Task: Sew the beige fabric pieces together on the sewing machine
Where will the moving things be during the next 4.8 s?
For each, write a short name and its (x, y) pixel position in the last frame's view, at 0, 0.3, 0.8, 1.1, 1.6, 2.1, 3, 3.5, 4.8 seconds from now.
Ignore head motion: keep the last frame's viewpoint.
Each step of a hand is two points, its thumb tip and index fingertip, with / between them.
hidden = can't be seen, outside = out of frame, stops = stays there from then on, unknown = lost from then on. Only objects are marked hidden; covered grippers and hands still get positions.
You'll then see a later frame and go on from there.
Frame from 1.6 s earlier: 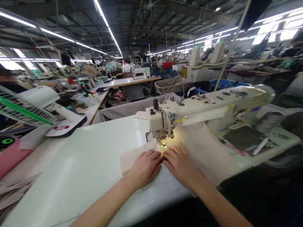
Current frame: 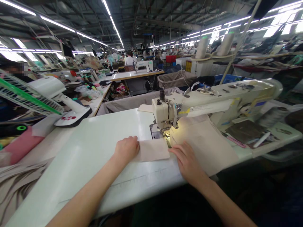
beige fabric piece: (152, 150) (151, 151) (145, 154) (145, 147) (145, 147) (146, 147) (143, 133) (167, 167) (162, 152)
left hand: (136, 143)/(134, 144) (138, 145)/(139, 145) (163, 151)/(168, 145) (163, 147)/(168, 143) (164, 147)/(167, 145) (164, 151)/(167, 151) (160, 139)/(163, 140) (164, 152)/(165, 152) (160, 143)/(162, 139)
right hand: (180, 155)/(168, 151) (177, 158)/(169, 158) (178, 156)/(167, 156) (175, 153)/(166, 153) (175, 152)/(166, 151) (176, 153)/(166, 152) (171, 145)/(163, 144) (171, 153)/(165, 152) (167, 146)/(163, 145)

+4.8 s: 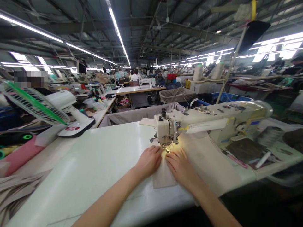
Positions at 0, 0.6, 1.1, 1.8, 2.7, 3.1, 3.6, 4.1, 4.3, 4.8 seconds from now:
beige fabric piece: (163, 169) (159, 178) (158, 176) (156, 176) hidden hidden hidden hidden hidden hidden
beige fabric piece: (207, 160) (207, 160) (207, 160) (207, 160) (199, 164) (167, 189) (156, 172) stops
left hand: (161, 158)/(163, 154) (157, 172)/(159, 159) (158, 170)/(159, 159) (167, 215)/(167, 185) (173, 182)/(181, 164) (136, 196)/(152, 189) (139, 175)/(140, 180) (136, 174)/(135, 178) (133, 177)/(134, 179) (133, 179)/(133, 179)
right hand: (169, 162)/(164, 161) (182, 171)/(173, 167) (182, 171)/(174, 169) (181, 172)/(173, 170) (190, 178)/(189, 183) outside/(166, 192) (175, 168)/(180, 154) (171, 170)/(167, 168) stops

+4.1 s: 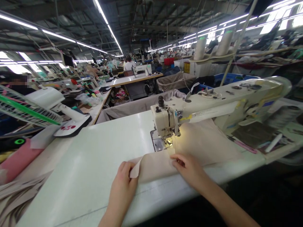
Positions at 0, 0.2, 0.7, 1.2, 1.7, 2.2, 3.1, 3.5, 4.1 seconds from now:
beige fabric piece: (153, 165) (154, 166) (155, 166) (154, 165) (153, 169) (153, 169) (162, 149) (160, 145) (158, 144)
left hand: (136, 170)/(137, 173) (134, 174)/(135, 174) (134, 175)/(134, 174) (136, 171)/(135, 171) (132, 167)/(131, 171) (132, 166)/(132, 170) (159, 142)/(161, 134) (158, 138)/(161, 132) (158, 137)/(161, 132)

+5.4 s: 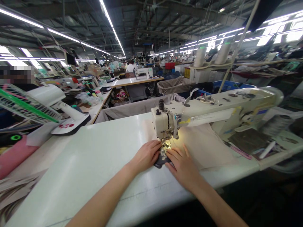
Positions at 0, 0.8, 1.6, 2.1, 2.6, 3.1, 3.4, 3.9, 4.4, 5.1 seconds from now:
beige fabric piece: (151, 134) (150, 132) (143, 161) (143, 161) (145, 164) (143, 153) (143, 147) (142, 147) (139, 156) (150, 164)
left hand: (159, 152)/(164, 146) (159, 151)/(163, 144) (165, 158)/(167, 155) (164, 157)/(168, 154) (167, 167)/(168, 167) (163, 157)/(164, 159) (162, 150)/(164, 150) (160, 151)/(165, 148) (158, 160)/(162, 156) (132, 159)/(130, 160)
right hand: (167, 161)/(165, 154) (167, 161)/(165, 156) (167, 162)/(165, 158) (167, 161)/(165, 159) (170, 167)/(167, 164) (165, 157)/(164, 155) (166, 158)/(164, 156) (167, 161)/(163, 156) (172, 163)/(167, 158) (180, 167)/(168, 162)

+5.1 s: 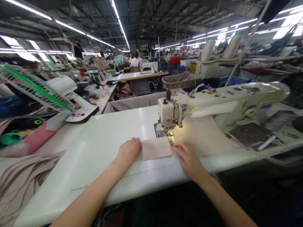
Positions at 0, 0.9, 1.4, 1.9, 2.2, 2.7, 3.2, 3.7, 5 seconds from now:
beige fabric piece: (154, 149) (150, 148) (151, 151) (151, 152) (151, 151) (151, 151) (149, 148) (150, 144) (149, 136)
left hand: (138, 144)/(136, 145) (157, 140)/(160, 132) (146, 145)/(145, 135) (148, 145)/(144, 134) (148, 145)/(144, 134) (147, 145)/(144, 135) (166, 150)/(170, 144) (167, 145)/(171, 138) (167, 144)/(169, 145)
right hand: (181, 152)/(170, 147) (167, 142)/(165, 137) (169, 151)/(166, 137) (170, 152)/(166, 136) (169, 152)/(166, 137) (170, 151)/(167, 139) (176, 156)/(170, 155) (174, 151)/(170, 152) (171, 145)/(167, 143)

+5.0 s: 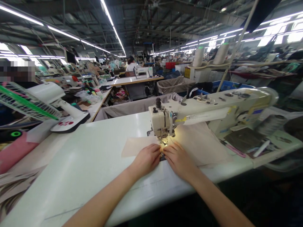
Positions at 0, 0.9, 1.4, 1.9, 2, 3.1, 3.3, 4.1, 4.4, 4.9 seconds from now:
beige fabric piece: (141, 146) (141, 140) (151, 140) (163, 177) (163, 176) (162, 160) (161, 160) (146, 123) (143, 113) hidden
left hand: (161, 155)/(163, 155) (158, 147)/(161, 145) (157, 153)/(157, 151) (161, 164)/(165, 161) (161, 163)/(165, 160) (159, 149)/(161, 147) (159, 149)/(161, 146) (143, 146)/(147, 137) (144, 148)/(149, 142) (144, 148)/(150, 142)
right hand: (165, 155)/(161, 154) (166, 158)/(160, 155) (166, 158)/(162, 156) (167, 163)/(163, 162) (167, 162)/(163, 161) (180, 159)/(168, 156) (180, 162)/(170, 162) (184, 160)/(185, 154) (187, 162)/(193, 166) (187, 159)/(189, 165)

